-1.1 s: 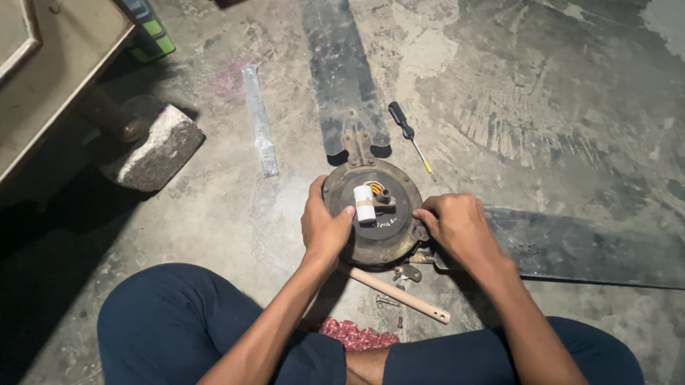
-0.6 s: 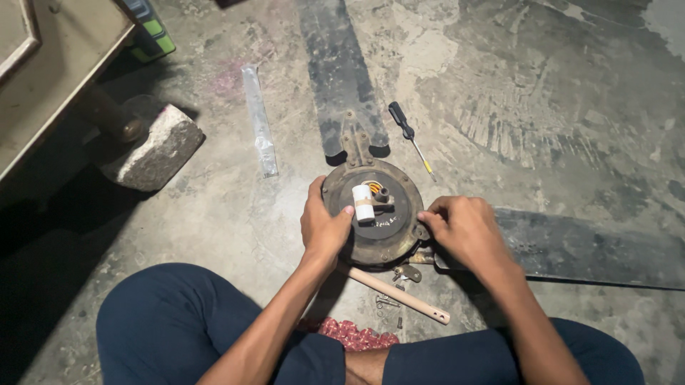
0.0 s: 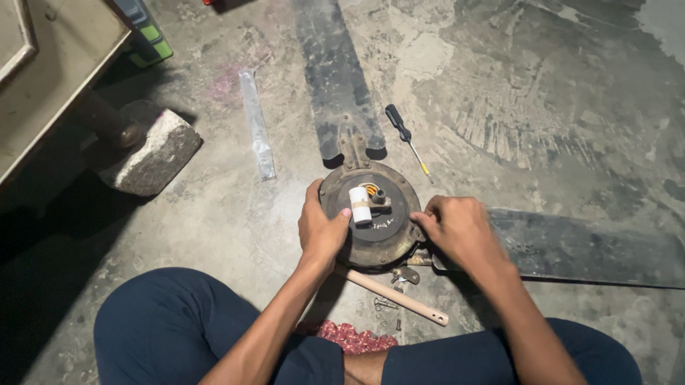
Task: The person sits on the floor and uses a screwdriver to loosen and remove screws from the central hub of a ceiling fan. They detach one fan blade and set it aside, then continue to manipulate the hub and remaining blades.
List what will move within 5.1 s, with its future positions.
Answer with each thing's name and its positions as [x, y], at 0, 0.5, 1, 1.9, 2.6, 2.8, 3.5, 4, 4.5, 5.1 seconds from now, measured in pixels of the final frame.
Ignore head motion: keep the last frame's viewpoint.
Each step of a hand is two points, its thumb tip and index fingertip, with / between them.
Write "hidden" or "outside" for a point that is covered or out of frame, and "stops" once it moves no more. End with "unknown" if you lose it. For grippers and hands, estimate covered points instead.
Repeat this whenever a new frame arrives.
ceiling fan motor hub with attached blade: [369, 215] [367, 218] [366, 216] [365, 215] [364, 215] [365, 214] [365, 213] [385, 217] [370, 229] [370, 229]
dusty dark fan blade: [565, 247] [565, 247] [565, 247] [565, 247] [565, 247] [565, 247] [566, 245] [646, 261] outside outside
left hand: [346, 210]/[319, 180] [346, 211]/[319, 181] [344, 211]/[317, 180] [344, 211]/[318, 181] [343, 211]/[316, 182] [342, 210]/[316, 183] [344, 210]/[315, 183] [359, 198]/[354, 164] [646, 227]/[644, 217] outside
right hand: [417, 215]/[430, 213] [422, 219]/[420, 212] [417, 215]/[419, 209] [419, 220]/[418, 210] [437, 201]/[432, 190] [435, 237]/[421, 232] [495, 277]/[474, 192] [524, 272]/[516, 178] [675, 321]/outside outside

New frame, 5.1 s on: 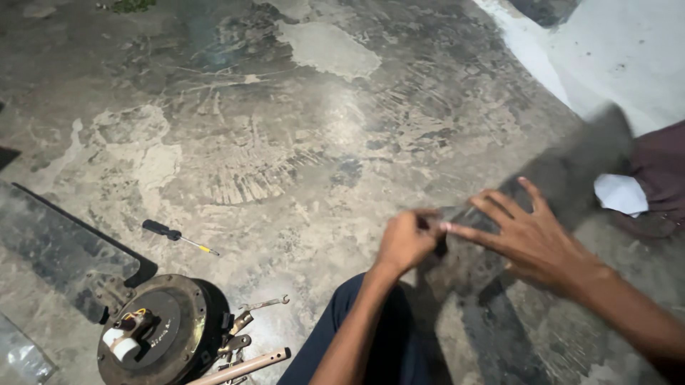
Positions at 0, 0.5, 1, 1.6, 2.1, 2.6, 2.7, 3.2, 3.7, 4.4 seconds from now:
ceiling fan motor hub with attached blade: [158, 333] [158, 333] [158, 333] [158, 333] [158, 333] [158, 333] [158, 333] [174, 329] [166, 333] [161, 336]
dusty dark fan blade: [530, 198] [504, 262] [477, 291] [472, 304] [456, 268] stops
black-handled screwdriver: [178, 236] [178, 236] [178, 236] [178, 236] [178, 236] [178, 236] [178, 236] [162, 248] [202, 232] [257, 259]
left hand: [442, 229]/[434, 214] [495, 380]/[493, 331] outside/[472, 369] outside [504, 363]/[478, 319] [270, 313]/[241, 278] [197, 344]/[171, 312] [137, 382]/[126, 379] outside/[97, 378] outside/[88, 382]
right hand: [501, 255]/[442, 221] [530, 333]/[483, 351] [477, 378]/[511, 323] [474, 384]/[498, 338] [491, 311]/[501, 286] [292, 295]/[287, 276] [238, 313]/[234, 298] [183, 272]/[189, 261] [215, 252]/[212, 250] [236, 283]/[235, 280]

